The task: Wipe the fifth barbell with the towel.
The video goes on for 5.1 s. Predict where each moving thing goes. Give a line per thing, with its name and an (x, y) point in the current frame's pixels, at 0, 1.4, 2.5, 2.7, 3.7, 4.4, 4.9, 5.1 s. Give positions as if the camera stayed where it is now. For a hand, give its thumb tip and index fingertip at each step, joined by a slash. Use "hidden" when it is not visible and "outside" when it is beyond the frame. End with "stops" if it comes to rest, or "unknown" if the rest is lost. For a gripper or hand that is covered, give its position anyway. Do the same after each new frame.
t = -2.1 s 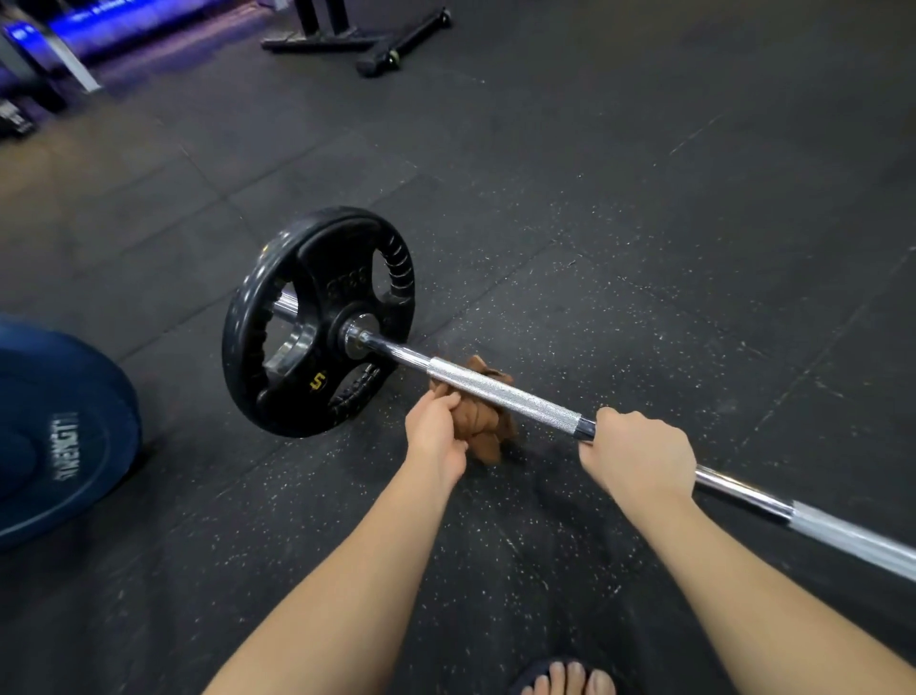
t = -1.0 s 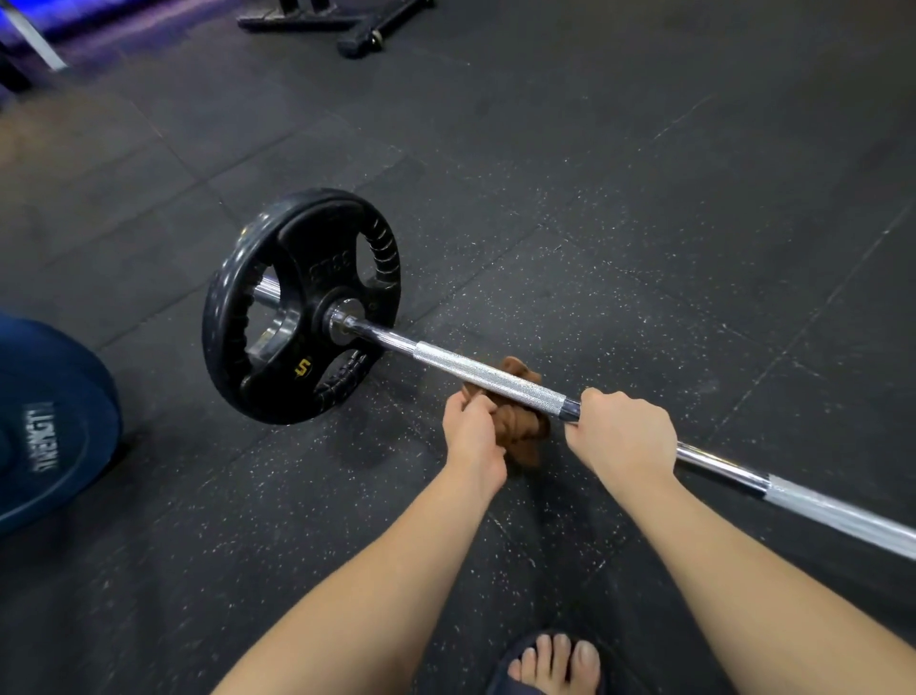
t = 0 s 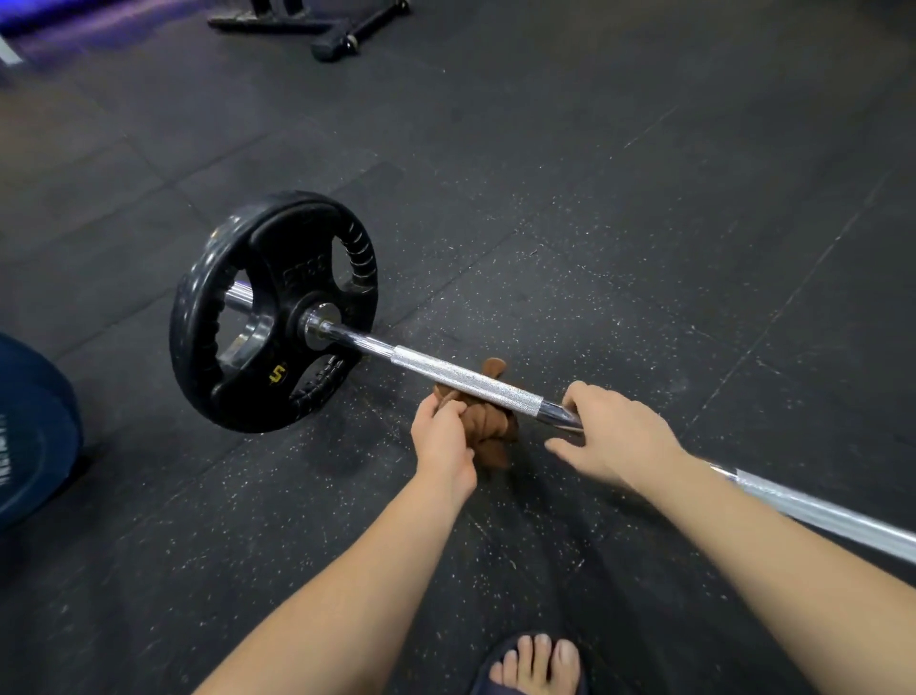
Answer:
brown towel: (487, 418) (609, 488) (631, 499) (617, 497) (636, 474) (707, 504) (683, 502) (753, 525)
left hand: (460, 418)/(468, 395) (574, 457)/(574, 440) (614, 492)/(612, 469) (595, 439)/(584, 463) (592, 391)/(561, 423) (590, 393)/(558, 430) stops
right hand: (545, 437)/(569, 410) (673, 464)/(687, 472) (612, 491)/(589, 475) (609, 497)/(595, 473) (621, 482)/(637, 468) (689, 510)/(699, 500) (667, 513)/(689, 495) (724, 528)/(744, 512)

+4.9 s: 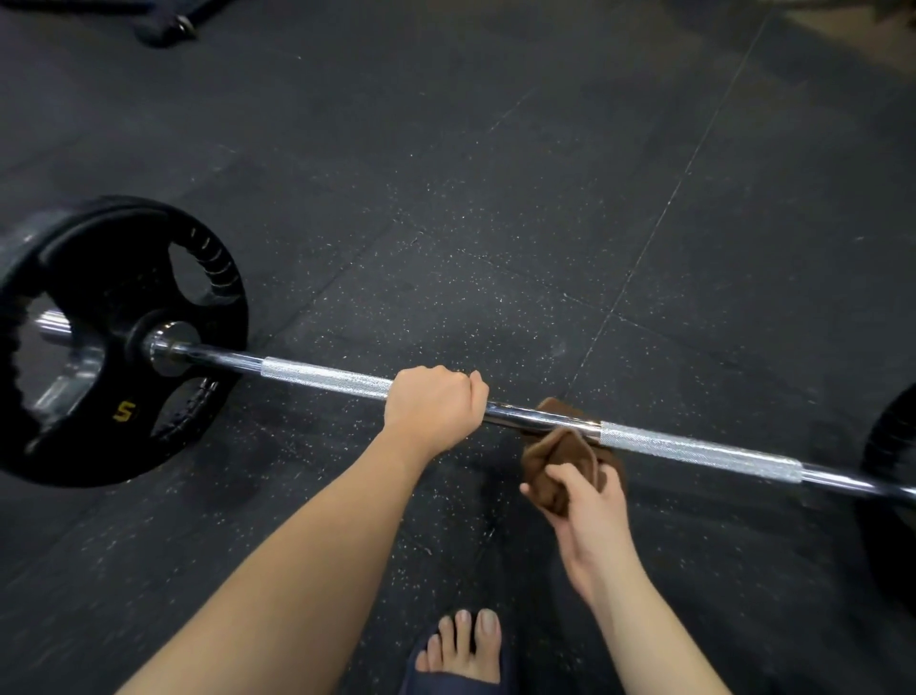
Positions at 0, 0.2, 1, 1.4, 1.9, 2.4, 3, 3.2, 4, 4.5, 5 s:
brown towel: (561, 456) (619, 462) (574, 468) (667, 477) (724, 497) (761, 500) (760, 502) (813, 513) (791, 517) (799, 521) (815, 526)
chrome barbell with black plates: (512, 416) (510, 417) (511, 417) (510, 419) (504, 414) (496, 417) (591, 452) (590, 448) (598, 448) (592, 447) (587, 446)
left hand: (471, 374)/(443, 414) (469, 374)/(442, 416) (465, 377)/(442, 416) (464, 376)/(443, 414) (597, 356)/(550, 393) (712, 411)/(665, 419) (912, 461)/(840, 464) outside/(853, 469) (857, 453)/(822, 458) (810, 448)/(784, 457) (798, 432)/(775, 444)
right hand: (550, 468)/(566, 448) (598, 470)/(612, 452) (556, 480)/(564, 467) (633, 486)/(641, 483) (685, 501)/(698, 497) (715, 508)/(731, 505) (719, 498)/(729, 490) (763, 502)/(782, 496) (754, 523)/(768, 517) (755, 515)/(772, 509) (777, 528)/(797, 524)

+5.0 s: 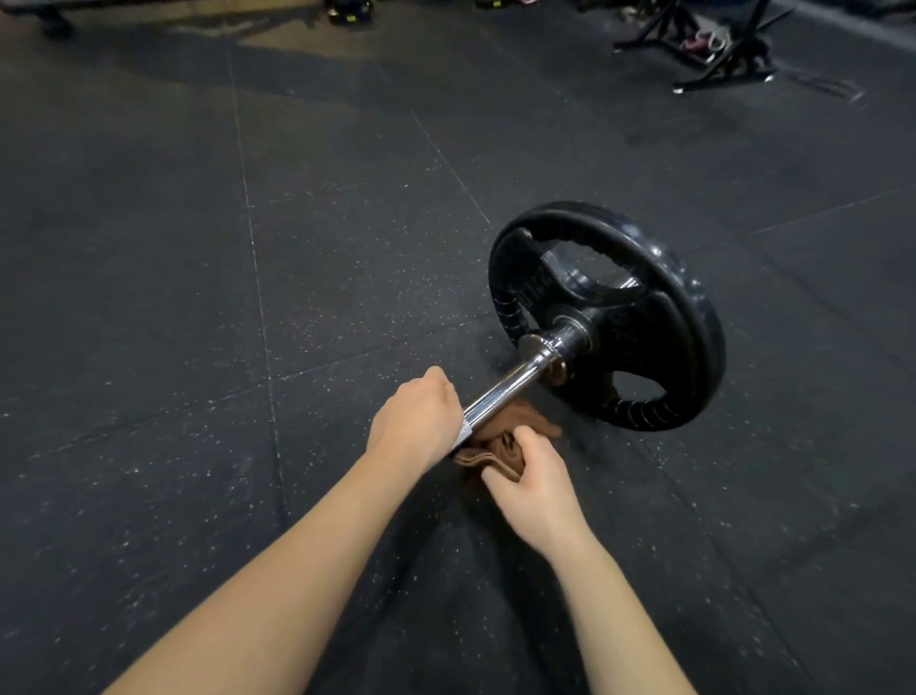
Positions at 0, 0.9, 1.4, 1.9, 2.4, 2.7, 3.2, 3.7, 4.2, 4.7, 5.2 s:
brown towel: (501, 441) (518, 435) (505, 445) (515, 425) (512, 423) (488, 444) (472, 463) (434, 478) (404, 460) (391, 410) (366, 396)
chrome barbell with black plates: (315, 552) (313, 559) (288, 577) (271, 599) (252, 604) (254, 602) (193, 648) (156, 666) (147, 629) (136, 603) (123, 583)
left hand: (440, 380)/(440, 398) (441, 389)/(443, 396) (475, 388)/(449, 428) (463, 397)/(441, 473) (460, 398)/(446, 461) (464, 395)/(463, 447) (440, 409)/(438, 434) (374, 449)/(344, 528) (353, 420)/(327, 499) (329, 403)/(309, 477) (308, 387)/(293, 455)
right hand: (485, 467)/(491, 452) (505, 439)/(520, 404) (500, 445)/(508, 418) (507, 417)/(522, 392) (507, 410)/(518, 389) (484, 438)/(495, 414) (466, 457)/(480, 428) (418, 486)/(437, 450) (397, 464)/(409, 428) (390, 414)/(398, 384) (367, 403)/(370, 373)

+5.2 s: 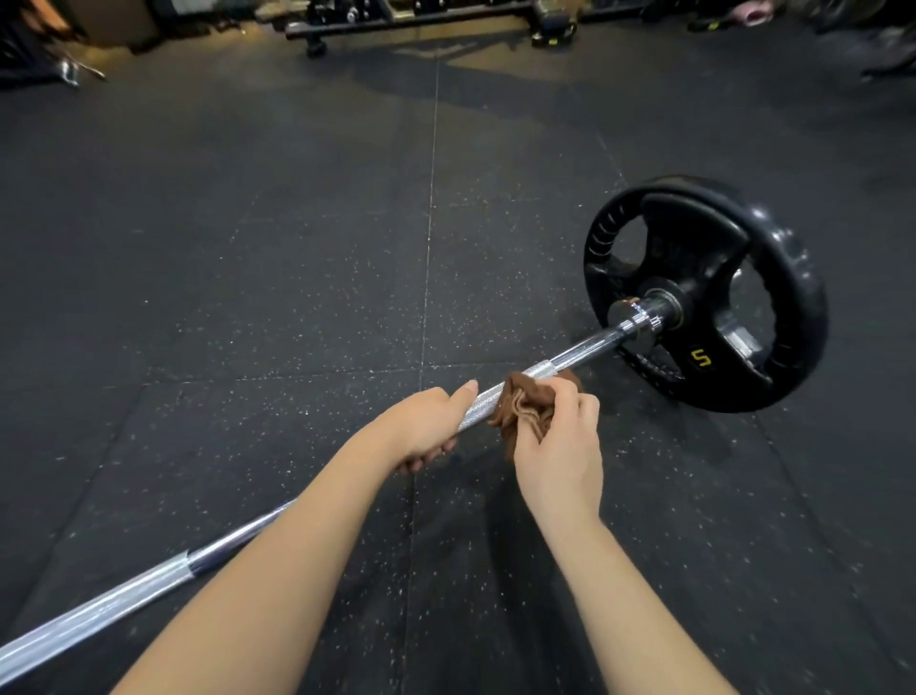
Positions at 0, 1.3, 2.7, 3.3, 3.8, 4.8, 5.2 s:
brown towel: (527, 406) (483, 439) (519, 430) (469, 458) (436, 471) (423, 499) (392, 504)
chrome barbell with black plates: (301, 506) (304, 505) (298, 517) (298, 511) (289, 509) (332, 498) (332, 498)
left hand: (473, 382)/(446, 442) (478, 383)/(448, 443) (445, 352)/(460, 459) (363, 419)/(341, 494) (364, 415)/(339, 494) (363, 445)/(347, 461) (392, 436)/(373, 463)
right hand: (525, 413)/(536, 384) (479, 434)/(490, 411) (517, 418)/(526, 401) (464, 450)/(477, 429) (427, 461)/(443, 447) (408, 482)/(428, 460) (430, 453)/(388, 451)

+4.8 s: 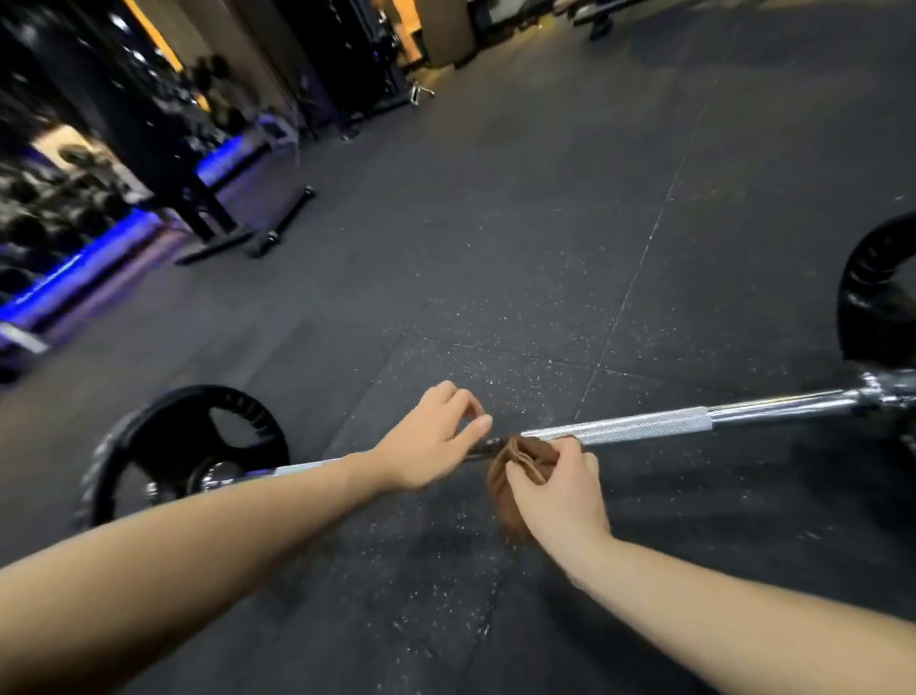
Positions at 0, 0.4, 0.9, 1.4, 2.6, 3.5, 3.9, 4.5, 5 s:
brown towel: (520, 477) (488, 469) (503, 517) (569, 478) (505, 470) (476, 481) (471, 488) (414, 505) (397, 501)
chrome barbell with black plates: (451, 450) (451, 450) (455, 449) (453, 450) (452, 455) (468, 459) (458, 468) (467, 484) (476, 485)
left hand: (487, 420)/(477, 428) (501, 420)/(491, 436) (484, 486)/(478, 493) (561, 446)/(529, 459) (484, 466)/(464, 468) (459, 485)/(437, 479) (453, 489)/(426, 483) (397, 512)/(378, 495) (377, 508)/(359, 494)
right hand: (510, 459)/(536, 450) (520, 442)/(493, 430) (582, 447)/(594, 425) (609, 431)/(598, 423) (623, 447)/(601, 438) (613, 452)/(608, 445) (612, 472)/(606, 460) (584, 517)/(603, 485) (518, 495)/(528, 488)

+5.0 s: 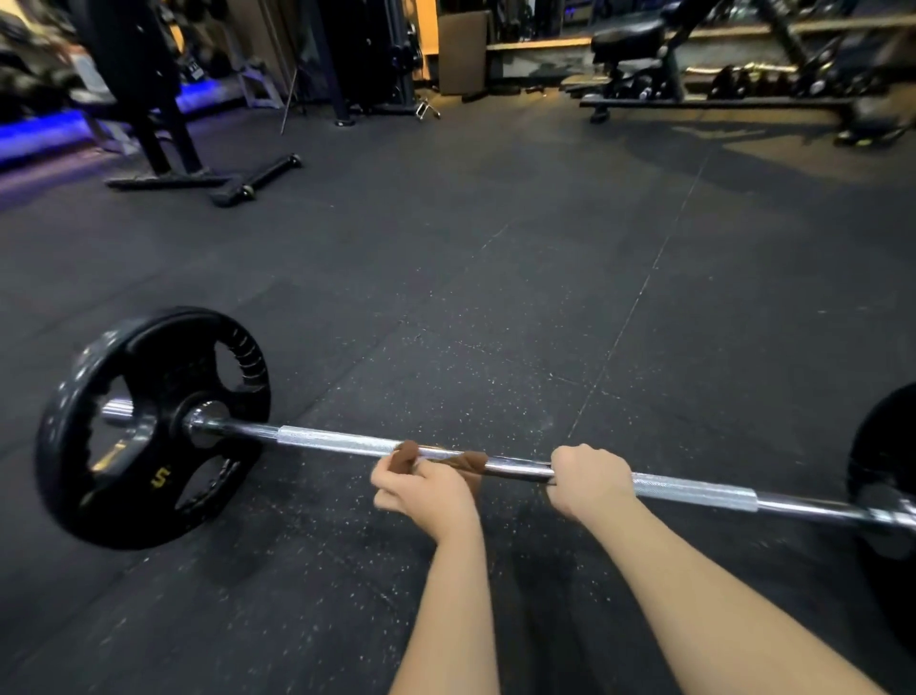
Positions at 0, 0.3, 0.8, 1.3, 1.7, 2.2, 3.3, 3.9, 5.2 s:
brown towel: (441, 463) (464, 465) (399, 460) (416, 460) (390, 454) (363, 449) (333, 446) (344, 465) (273, 473)
chrome barbell with black plates: (501, 466) (493, 465) (497, 469) (502, 468) (486, 465) (484, 464) (489, 466) (491, 467) (487, 500)
left hand: (420, 466)/(403, 450) (456, 454)/(446, 446) (376, 440)/(360, 449) (395, 438)/(383, 446) (392, 439)/(378, 439) (352, 436)/(339, 438) (331, 439)/(321, 432) (332, 455)/(328, 448) (242, 456)/(233, 453)
right hand: (557, 475)/(563, 471) (556, 475)/(560, 470) (553, 478)/(562, 480) (562, 485)/(569, 489) (558, 479)/(569, 486) (552, 479)/(564, 478) (466, 464)/(481, 473) (465, 463)/(478, 469) (452, 495)/(470, 500)

